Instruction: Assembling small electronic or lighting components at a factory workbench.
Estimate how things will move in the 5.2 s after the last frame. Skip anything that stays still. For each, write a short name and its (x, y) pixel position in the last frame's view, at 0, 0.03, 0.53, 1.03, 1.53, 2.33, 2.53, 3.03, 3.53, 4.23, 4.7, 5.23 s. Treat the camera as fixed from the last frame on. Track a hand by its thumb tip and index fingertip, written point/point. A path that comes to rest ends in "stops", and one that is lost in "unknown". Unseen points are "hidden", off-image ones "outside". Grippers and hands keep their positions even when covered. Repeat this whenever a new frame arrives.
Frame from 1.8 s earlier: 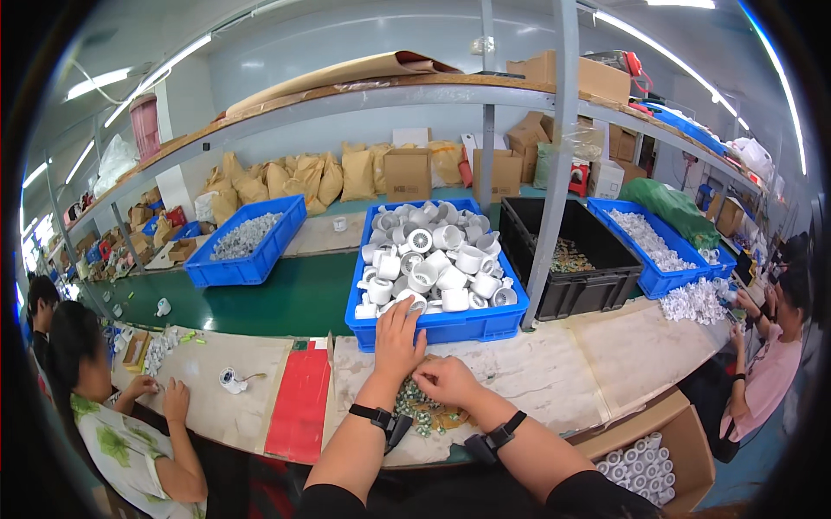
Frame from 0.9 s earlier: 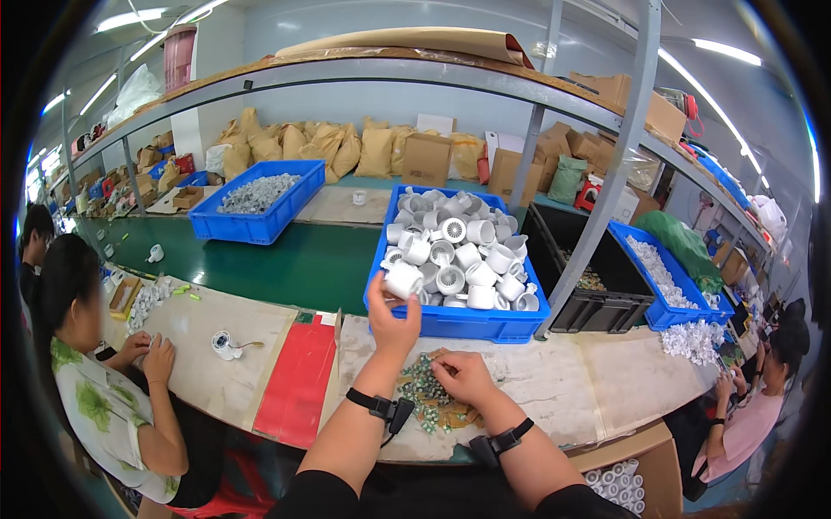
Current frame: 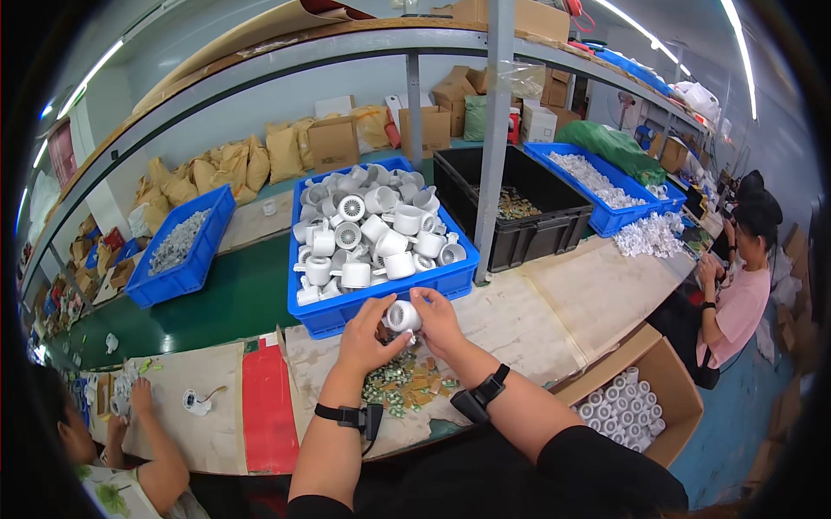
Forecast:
white plastic fan housing: (401, 317) (402, 318) (402, 324) (395, 329) (398, 324) (400, 334) (368, 447) (393, 458) (371, 448) (367, 342) (373, 345) (340, 327)
pair of white fan housings: hidden hidden hidden hidden hidden hidden hidden hidden hidden (642, 394) (411, 236) (321, 237)
left hand: (406, 338)/(397, 297) (405, 336)/(394, 295) (403, 330)/(395, 306) (405, 331)/(393, 316) (400, 322)/(390, 305) (413, 470)/(396, 473) (384, 472)/(346, 445) (410, 468)/(388, 438) (392, 457)/(369, 428) (386, 348)/(368, 325) (389, 350)/(369, 331) (354, 325)/(335, 318)
right hand: (414, 290)/(409, 292) (413, 291)/(408, 293) (407, 303)/(399, 310) (397, 311)/(393, 321) (400, 304)/(400, 315) (385, 319)/(381, 326) (360, 416)/(353, 421) (600, 394)/(604, 390) (595, 414)/(610, 405) (626, 395)/(646, 387) (427, 279)/(431, 237) (320, 262)/(338, 232)

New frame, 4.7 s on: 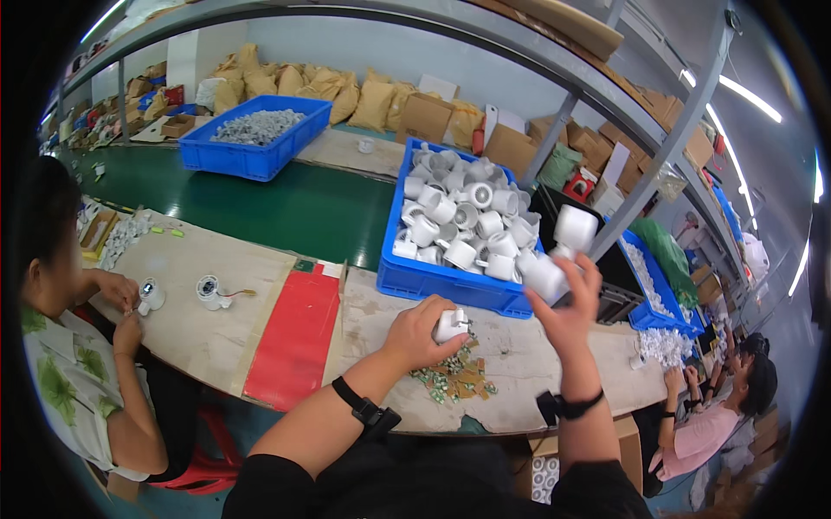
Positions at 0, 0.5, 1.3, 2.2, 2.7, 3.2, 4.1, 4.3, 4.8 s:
white plastic fan housing: (451, 326) (427, 294) (451, 304) (461, 317) (466, 328) (447, 347) (442, 338) stops
pair of white fan housings: (558, 253) (461, 205) (441, 235) stops
white motor insert with wires: (636, 363) (636, 363) hidden (477, 322) (475, 335) hidden hidden hidden hidden
left hand: (464, 338)/(452, 311) (442, 299)/(423, 284) (456, 318)/(437, 288) (459, 333)/(453, 301) (464, 350)/(465, 316) (439, 310)/(449, 319) (454, 332)/(456, 329) stops
right hand: (532, 292)/(558, 261) (437, 225)/(465, 208) (649, 365)/(667, 353) (459, 341)/(469, 298) (463, 360)/(463, 313) (478, 337)/(478, 325) (472, 326)/(471, 322) (470, 330)/(470, 329) (469, 333)/(467, 331)

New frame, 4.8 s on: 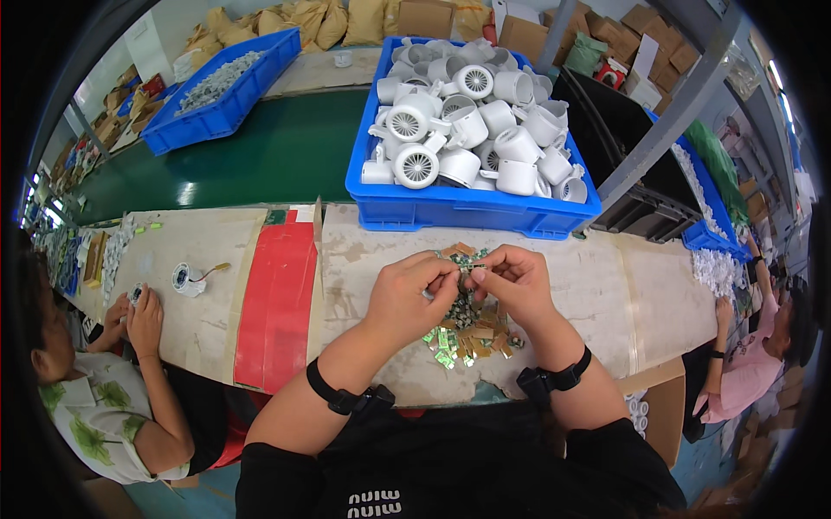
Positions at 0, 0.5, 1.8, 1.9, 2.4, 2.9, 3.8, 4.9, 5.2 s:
white plastic fan housing: (427, 295) hidden hidden hidden (201, 290) (176, 299) stops
small green circuit board: (469, 269) (465, 266) (369, 236) (296, 244) (243, 275) stops
left hand: (451, 277)/(454, 274) (448, 279)/(451, 274) (350, 255)/(350, 253) (285, 263)/(282, 256) (267, 321)/(227, 287) outside/(538, 277) (371, 398)/(430, 266) unknown
right hand: (475, 273)/(474, 269) (472, 270)/(464, 267) (479, 246)/(474, 233) (472, 246)/(466, 237) (449, 257)/(440, 252) (457, 248)/(452, 246) (485, 245)/(480, 242) (495, 246)/(491, 242) (495, 247)/(491, 244)

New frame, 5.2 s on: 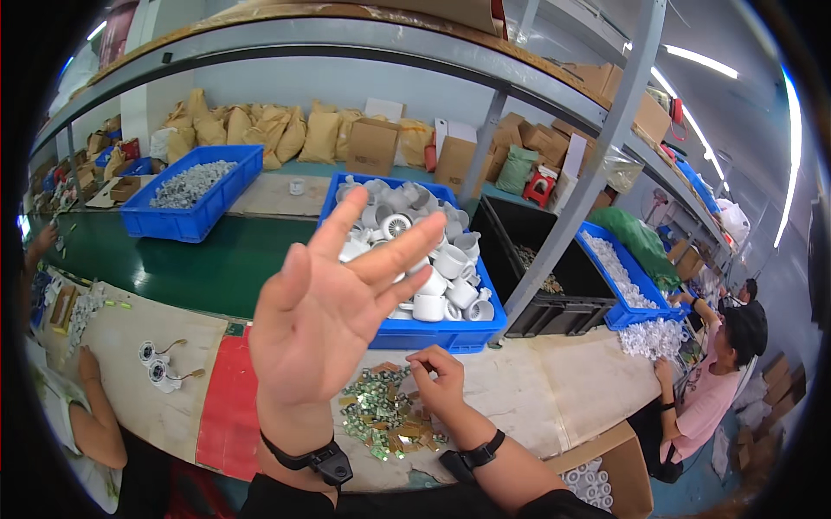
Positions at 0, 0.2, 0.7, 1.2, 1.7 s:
white plastic fan housing: hidden hidden (344, 248) (344, 240) (336, 212)
left hand: (267, 234)/(370, 189) (281, 243)/(375, 195) (365, 298)/(338, 244) (359, 277)/(342, 230) (354, 226)/(313, 193)

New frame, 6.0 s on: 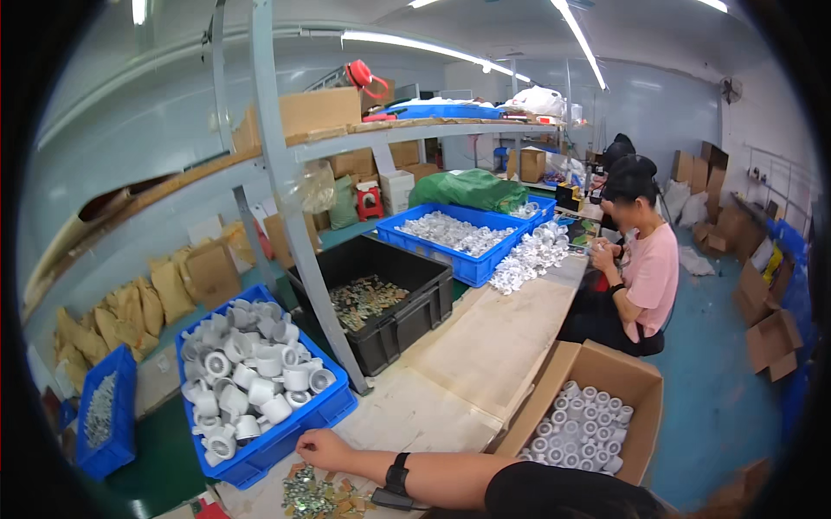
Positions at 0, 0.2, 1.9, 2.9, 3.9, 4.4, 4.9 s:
white plastic fan housing: hidden hidden (256, 480) (275, 477) (297, 476) (302, 471) (309, 473)
white motor insert with wires: hidden hidden hidden hidden (529, 301) (332, 437) (333, 465)
right hand: (312, 445)/(312, 444) (310, 447)/(310, 446) (627, 287)/(587, 253) (405, 445)/(403, 417) (518, 313)/(540, 278) (354, 447)/(327, 427) (332, 481)/(306, 456)

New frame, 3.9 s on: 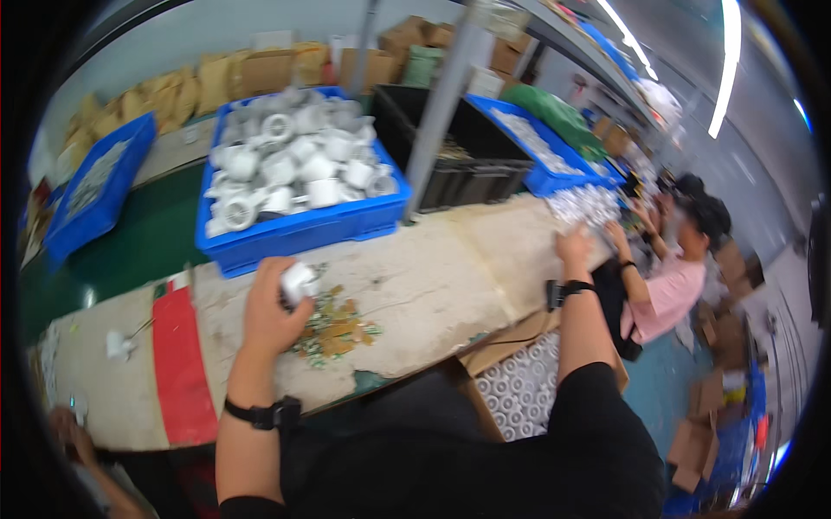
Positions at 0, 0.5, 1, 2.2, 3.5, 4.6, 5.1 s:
white plastic fan housing: (299, 282) (307, 278) (315, 282) (308, 320) (295, 310) (308, 331) (297, 316)
white motor insert with wires: (569, 231) (364, 248) (348, 281) hidden hidden hidden hidden
small green circuit board: hidden hidden hidden (327, 273) (321, 282) (324, 287) (326, 296)
left hand: (305, 297)/(294, 264) (310, 288)/(308, 256) (324, 293)/(312, 257) (310, 283)/(311, 276) (310, 287)/(311, 285) (315, 291)/(317, 288) (317, 303)/(318, 305)
right hand: (554, 235)/(588, 219) (379, 269)/(366, 235) (336, 300)/(323, 259) (334, 269)/(334, 273) (329, 280)/(325, 287) (328, 287)/(324, 291) (330, 297)/(328, 300)

